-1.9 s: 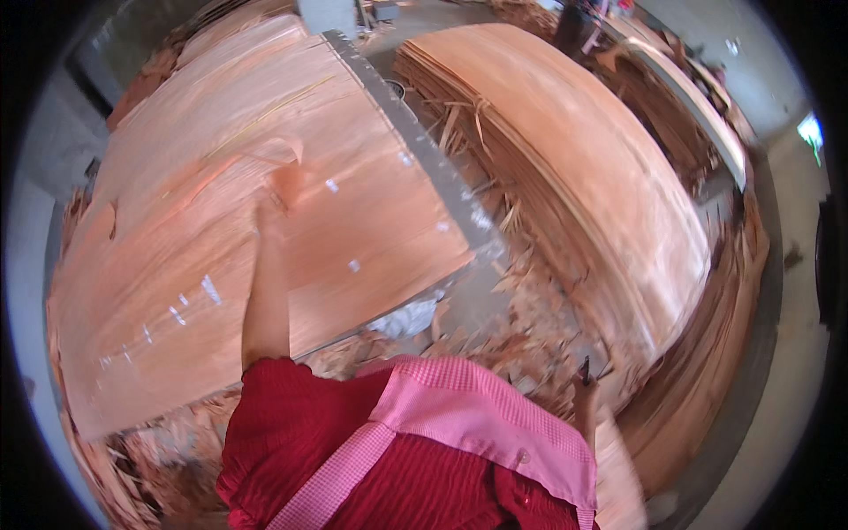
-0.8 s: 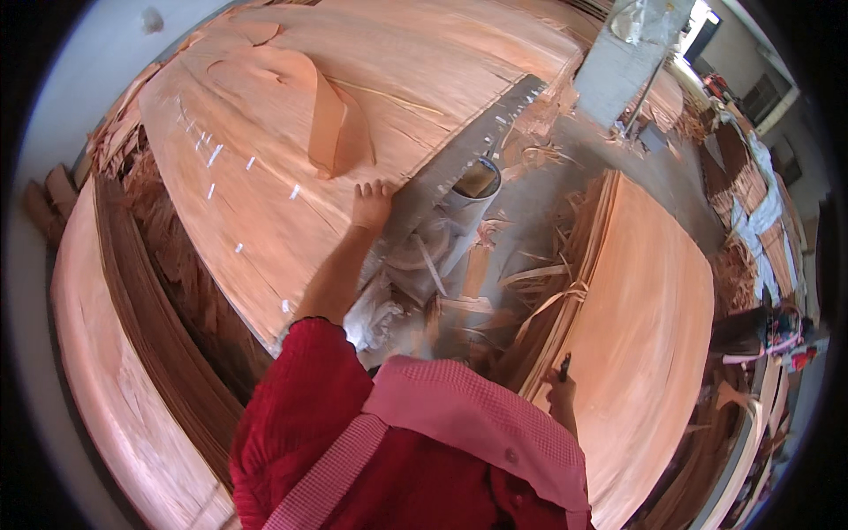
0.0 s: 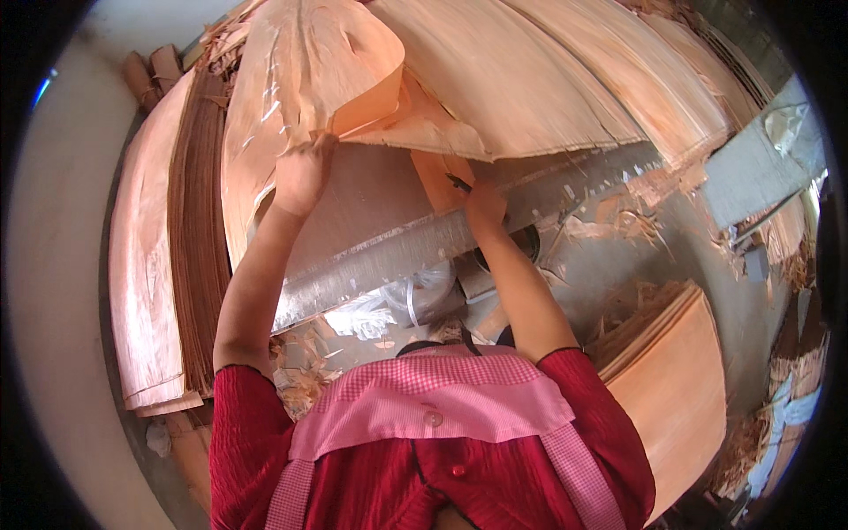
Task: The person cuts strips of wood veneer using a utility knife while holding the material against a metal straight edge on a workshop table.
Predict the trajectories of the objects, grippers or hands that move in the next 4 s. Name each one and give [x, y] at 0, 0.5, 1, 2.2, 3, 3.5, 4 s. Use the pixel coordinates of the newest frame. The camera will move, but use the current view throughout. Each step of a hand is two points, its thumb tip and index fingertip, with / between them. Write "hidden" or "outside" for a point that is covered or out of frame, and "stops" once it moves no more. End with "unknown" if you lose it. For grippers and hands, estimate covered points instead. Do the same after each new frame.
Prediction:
utility knife: [460, 183] [634, 258] [736, 206] [611, 143] [514, 220] [502, 208] [516, 180]
large veneer sheet: [417, 73] [445, 131] [432, 112] [417, 148] [417, 148] [425, 148] [416, 129]
short veneer piece: [437, 175] [553, 270] [644, 191] [566, 104] stops
left hand: [328, 151]/[327, 149] [355, 239]/[357, 229] [431, 222]/[425, 223] [349, 192]/[341, 173] [469, 217]/[468, 191] [458, 215]/[458, 196] [425, 228]/[415, 200]
right hand: [462, 193]/[477, 186] [623, 269]/[625, 265] [717, 209]/[717, 208] [602, 147]/[608, 138] [523, 228]/[527, 225] [511, 218]/[516, 214] [528, 176]/[511, 155]

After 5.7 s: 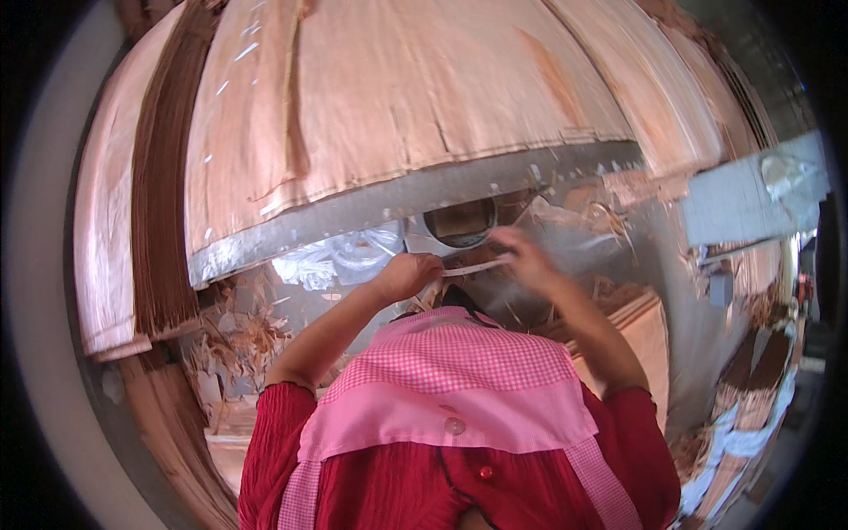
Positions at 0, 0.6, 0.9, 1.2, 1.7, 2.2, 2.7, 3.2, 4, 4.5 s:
utility knife: hidden [481, 260] [484, 258] [502, 235] [539, 241] [490, 224] [360, 268] [473, 175] [453, 62] [411, 15]
white tape strip: [474, 268] [475, 254] [478, 250] [491, 232] [506, 215] [412, 254] [368, 244] [438, 187] [524, 48] [478, 24]
left hand: [435, 273]/[436, 270] [464, 262]/[460, 256] [469, 261]/[466, 263] [465, 236]/[462, 240] [467, 233]/[467, 229] [349, 302]/[344, 301] [284, 246]/[299, 243] [412, 222]/[417, 224] [400, 44]/[396, 38] [401, 35]/[393, 25]
right hand: [506, 256]/[497, 237] [479, 265]/[479, 258] [484, 266]/[481, 253] [506, 244]/[503, 231] [523, 234]/[533, 219] [473, 230]/[478, 225] [345, 279]/[334, 268] [474, 188]/[472, 182] [448, 66]/[448, 71] [404, 25]/[407, 29]

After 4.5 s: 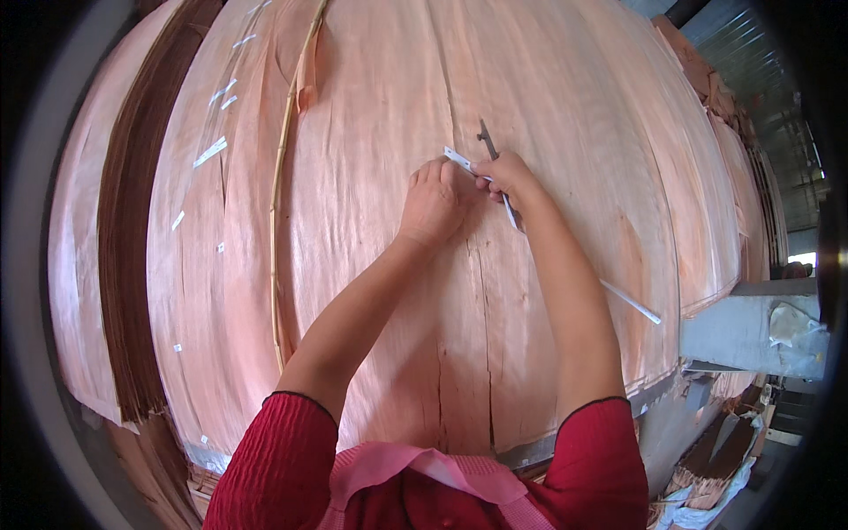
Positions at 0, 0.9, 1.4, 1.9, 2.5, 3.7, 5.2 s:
utility knife: [490, 148] [473, 92] [563, 122] [657, 241] [507, 387] [430, 433] [519, 368]
long veneer strip: [261, 179] [261, 179] [261, 179] [261, 179] [261, 179] [382, 235] [422, 255]
white tape strip: [610, 288] [598, 248] [554, 134] [629, 232] [640, 306] stops
left hand: [469, 193]/[459, 165] [447, 119]/[449, 96] [457, 126]/[456, 109] [394, 308]/[370, 266] [261, 351]/[227, 334] [387, 434]/[401, 416] [401, 194]/[391, 175]
right hand: [476, 166]/[479, 173] [459, 109]/[460, 120] [581, 136]/[579, 136] [658, 245]/[653, 235] [492, 392]/[487, 380] [405, 435]/[414, 436] [505, 378]/[502, 379]

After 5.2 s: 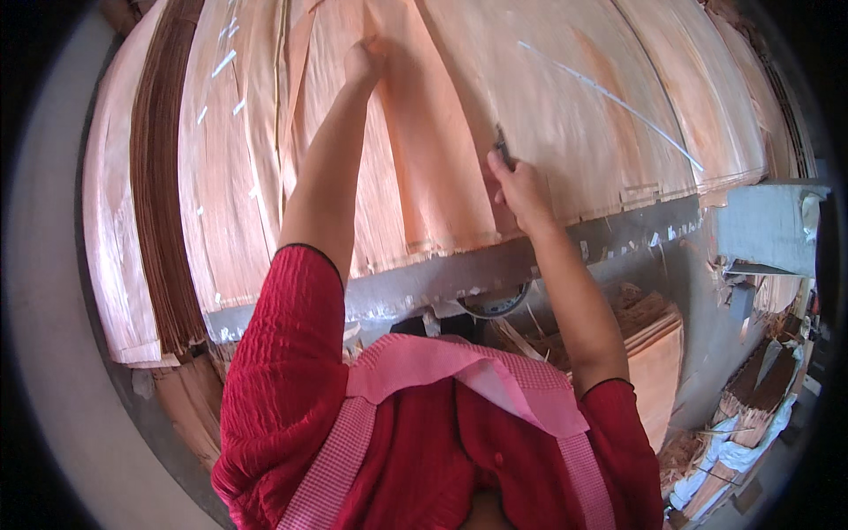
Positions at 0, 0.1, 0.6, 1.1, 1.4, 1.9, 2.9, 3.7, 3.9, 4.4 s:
utility knife: [504, 152] [519, 160] [517, 160] [497, 166] [504, 169] [513, 156] [478, 148] [423, 25] [422, 19] [414, 73]
long veneer strip: [421, 113] [446, 115] [456, 115] [442, 124] [435, 103] [419, 65] [403, 63] outside outside [432, 43]
left hand: [381, 47]/[373, 38] [403, 43]/[395, 35] [408, 33]/[404, 18] [415, 73]/[410, 53] [455, 140]/[448, 101] [454, 225]/[454, 172] [427, 45]/[426, 28] [417, 7]/[426, 2] [419, 9]/[429, 1] [433, 17]/outside
right hand: [487, 157]/[493, 174] [496, 165]/[500, 176] [506, 172]/[511, 171] [499, 181]/[505, 178] [504, 183]/[511, 181] [497, 161]/[506, 165] [461, 147]/[461, 153] [419, 28]/[420, 24] [419, 23]/[422, 20] [415, 92]/[428, 69]

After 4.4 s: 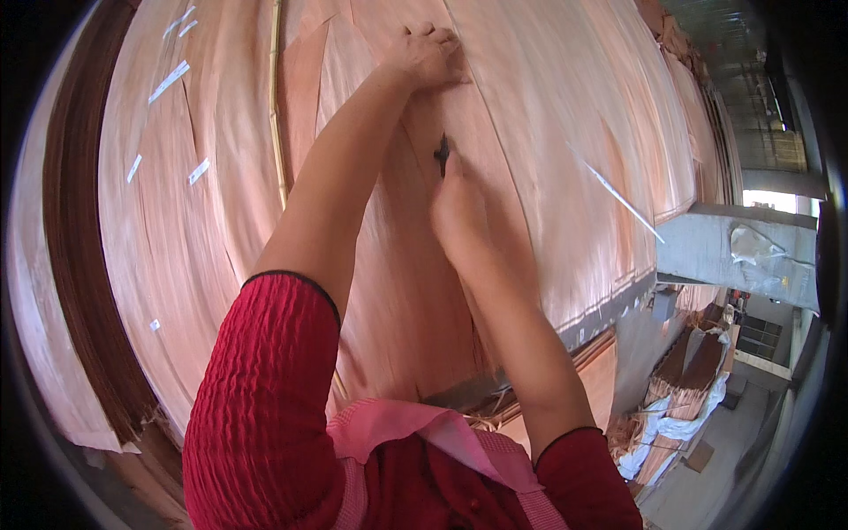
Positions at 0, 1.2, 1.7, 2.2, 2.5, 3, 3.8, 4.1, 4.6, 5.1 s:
utility knife: [443, 155] [463, 325] [469, 374] [531, 175] [467, 64] [473, 78] [498, 144] [517, 209] [538, 366] [566, 307]
long veneer strip: [424, 86] [483, 224] [489, 240] [434, 88] stops
left hand: [463, 74]/[457, 42] [506, 170]/[482, 132] [506, 169]/[483, 133] [491, 150]/[476, 125] [495, 150]/[466, 110] [495, 150]/[477, 110] [487, 147]/[476, 109] [494, 151]/[481, 111] [493, 148]/[481, 108] [486, 153]/[469, 136]
right hand: [447, 185]/[459, 151] [463, 348]/[477, 317] [467, 396]/[476, 370] [537, 209]/[539, 175] [482, 78]/[470, 59] [488, 96]/[478, 74] [504, 162]/[502, 138] [523, 229]/[524, 201] [529, 395]/[537, 371] [551, 309]/[553, 288]

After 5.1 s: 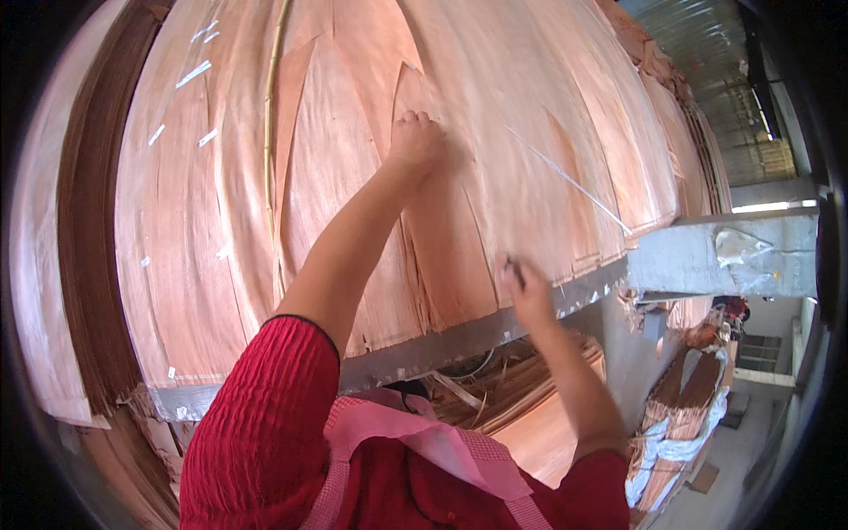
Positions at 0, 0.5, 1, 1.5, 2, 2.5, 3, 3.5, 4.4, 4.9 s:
utility knife: [515, 273] [360, 50] [522, 132] [450, 59] [398, 63] [450, 92] [440, 100] [449, 122] [473, 249] [409, 281]
long veneer strip: [374, 46] [362, 36] [274, 135] stops
white tape strip: [575, 183] [575, 183] [629, 232] [515, 125] [418, 68] [506, 131] [537, 171] [525, 192] [498, 267] [514, 275]
pointed veneer patch: [444, 232] [423, 238] [441, 228] [443, 220] [436, 208] [442, 220] [452, 240] [448, 253] [429, 225] [429, 225]
left hand: [438, 142]/[426, 130] [427, 148]/[416, 120] [421, 135]/[413, 130] [417, 108]/[408, 101] [401, 90]/[391, 72] [406, 104]/[393, 89] [442, 141]/[437, 120] [421, 182]/[415, 164] [415, 301]/[379, 285] [418, 315]/[385, 307]
right hand: [500, 274]/[502, 256] [345, 73]/[342, 68] [519, 145]/[529, 137] [434, 70]/[439, 78] [410, 74]/[420, 77] [444, 106]/[443, 109] [458, 114]/[458, 113] [441, 140]/[444, 143] [472, 264]/[465, 262] [409, 302]/[417, 302]

